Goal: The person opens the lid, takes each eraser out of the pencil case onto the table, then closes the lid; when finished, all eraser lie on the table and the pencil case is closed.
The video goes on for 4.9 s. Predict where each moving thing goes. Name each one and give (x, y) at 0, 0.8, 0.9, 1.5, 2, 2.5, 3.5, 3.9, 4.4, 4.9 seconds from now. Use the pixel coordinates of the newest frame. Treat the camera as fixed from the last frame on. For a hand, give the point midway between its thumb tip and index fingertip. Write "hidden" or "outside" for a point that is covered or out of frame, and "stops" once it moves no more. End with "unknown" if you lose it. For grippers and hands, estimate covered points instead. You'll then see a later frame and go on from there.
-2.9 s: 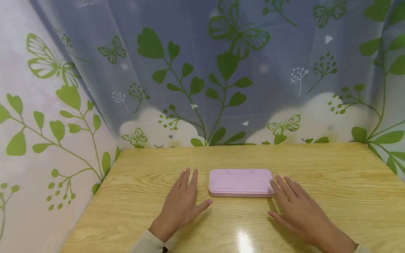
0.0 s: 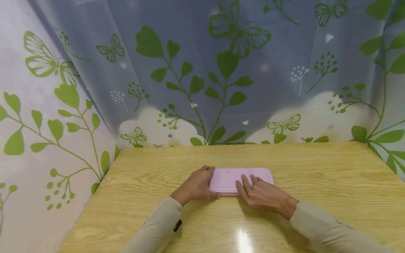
pink pencil case: (241, 181) (241, 180) (241, 181) (240, 179) (240, 178) (240, 174) (240, 169) stops
left hand: (217, 178) (217, 178) (218, 178) (219, 180) (215, 169) (215, 165) (212, 162) stops
right hand: (240, 183) (239, 184) (240, 184) (252, 179) (259, 171) (263, 158) (265, 150) (263, 159) (255, 173) (254, 176)

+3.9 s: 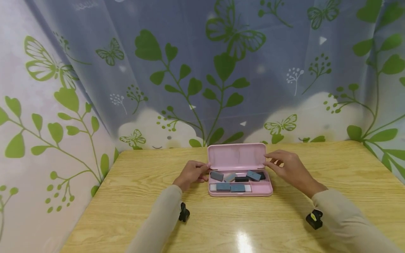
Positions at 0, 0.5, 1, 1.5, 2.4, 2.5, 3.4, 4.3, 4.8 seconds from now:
blue eraser: (254, 175) (254, 175) (253, 175) (253, 175) (251, 183) (250, 185) (239, 212) stops
right hand: (261, 159) (253, 173) (252, 176) (253, 174) (252, 183) (250, 184) (239, 208) (241, 195) (246, 181)

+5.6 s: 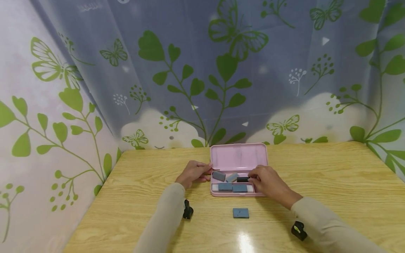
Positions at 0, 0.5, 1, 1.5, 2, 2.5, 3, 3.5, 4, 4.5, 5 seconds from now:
black eraser: (244, 179) (245, 177) (249, 175) (256, 180) (260, 191) (262, 203) (261, 209) stops
right hand: (246, 176) (248, 174) (252, 172) (259, 176) (263, 186) (264, 197) (263, 203) (262, 201) (263, 196) (262, 178) (259, 174)

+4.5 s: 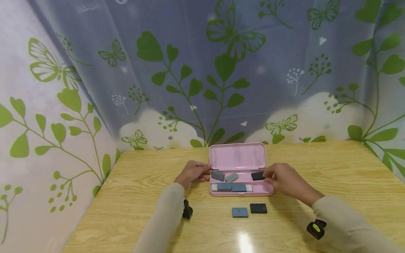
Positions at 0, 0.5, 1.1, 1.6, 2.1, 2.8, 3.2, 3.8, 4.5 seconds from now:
black eraser: (258, 176) (258, 176) (257, 176) (258, 176) (257, 173) (263, 183) (271, 195) (275, 207) (275, 207)
right hand: (261, 177) (258, 173) (258, 174) (258, 175) (258, 172) (263, 181) (270, 193) (274, 203) (268, 198)

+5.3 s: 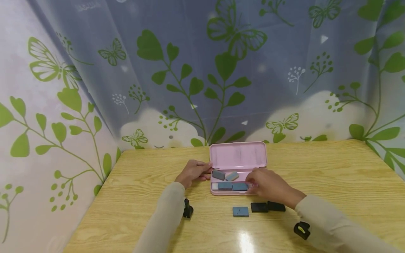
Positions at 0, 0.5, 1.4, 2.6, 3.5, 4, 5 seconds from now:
blue eraser: (240, 187) (239, 187) (240, 186) (261, 181) (288, 191) stops
right hand: (245, 185) (240, 185) (241, 184) (261, 176) (286, 184) (288, 186) (272, 179)

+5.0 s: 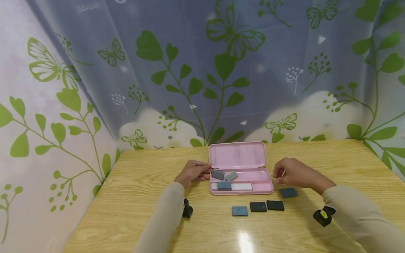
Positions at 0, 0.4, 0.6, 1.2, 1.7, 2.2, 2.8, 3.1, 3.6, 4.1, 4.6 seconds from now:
blue eraser: (224, 185) (224, 185) (224, 185) (224, 185) (225, 185) (230, 183) (246, 190) (255, 191) (277, 192) (294, 200) (295, 204)
right hand: (270, 179) (251, 181) (241, 181) (228, 185) (228, 183) (233, 181) (248, 188) (256, 189) (276, 191) (294, 197) (296, 200)

